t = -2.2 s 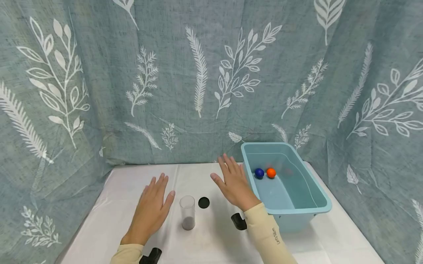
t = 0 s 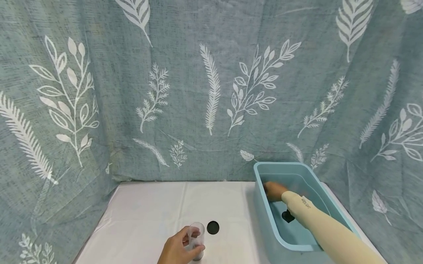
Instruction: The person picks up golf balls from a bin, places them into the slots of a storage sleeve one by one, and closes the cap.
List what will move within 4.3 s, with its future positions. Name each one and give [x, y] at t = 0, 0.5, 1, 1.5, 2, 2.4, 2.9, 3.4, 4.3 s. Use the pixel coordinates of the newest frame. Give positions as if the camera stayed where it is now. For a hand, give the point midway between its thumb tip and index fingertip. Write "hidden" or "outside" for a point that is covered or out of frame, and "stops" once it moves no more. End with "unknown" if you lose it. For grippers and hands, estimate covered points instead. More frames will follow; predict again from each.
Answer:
clear plastic storage sleeve: [196, 241] [196, 240] [196, 239] [196, 239] [197, 237] [197, 235] [199, 230] stops
orange golf ball: hidden hidden [266, 189] [267, 184] [264, 173] [244, 178] [224, 188] [208, 207] [192, 241]
left hand: [194, 236] [194, 236] [195, 234] [194, 233] [196, 233] [196, 232] [197, 227] stops

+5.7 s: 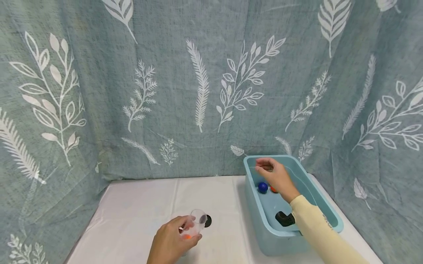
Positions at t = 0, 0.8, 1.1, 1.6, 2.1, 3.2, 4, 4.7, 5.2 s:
blue golf ball: [262, 188] [262, 188] [262, 188] [261, 187] [260, 188] [261, 182] [260, 168] [218, 187] [202, 206]
left hand: [190, 228] [191, 230] [190, 232] [188, 232] [188, 233] [189, 230] [193, 223] stops
right hand: [246, 164] [255, 180] [255, 187] [253, 188] [251, 188] [251, 181] [247, 166] [207, 184] [192, 203]

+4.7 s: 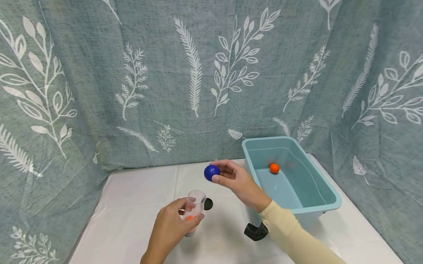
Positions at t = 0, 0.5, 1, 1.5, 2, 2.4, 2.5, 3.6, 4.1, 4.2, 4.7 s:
blue golf ball: [211, 173] [195, 192] [192, 213] [193, 213] [191, 214] [189, 215] [189, 215] [187, 217] stops
left hand: [192, 206] [191, 207] [192, 206] [192, 207] [191, 208] [189, 209] [188, 210] [187, 213] stops
right hand: [203, 170] [189, 189] [193, 185] [207, 172] [231, 150] [245, 147] [248, 148] [262, 166] [262, 170] [261, 170] [260, 173]

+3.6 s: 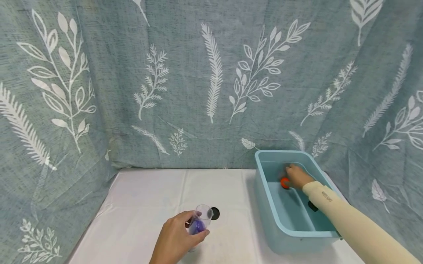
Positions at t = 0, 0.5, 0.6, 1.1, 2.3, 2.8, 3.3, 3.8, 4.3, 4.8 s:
orange golf ball: [285, 183] [284, 183] [284, 184] [283, 186] [277, 174] [275, 167] [262, 162] [229, 181] [211, 204] [208, 209]
right hand: [274, 178] [274, 182] [273, 182] [272, 185] [266, 173] [262, 165] [250, 159] [217, 177] [200, 198] [197, 203]

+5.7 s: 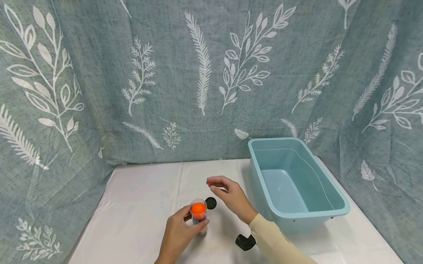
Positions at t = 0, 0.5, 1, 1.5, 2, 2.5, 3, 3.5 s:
black round cap: [210, 203] [210, 203] [210, 201] [212, 201] [211, 191] [208, 194] [203, 207] hidden
right hand: [200, 182] [201, 190] [197, 199] [198, 201] [198, 190] [199, 191] [195, 206] unknown

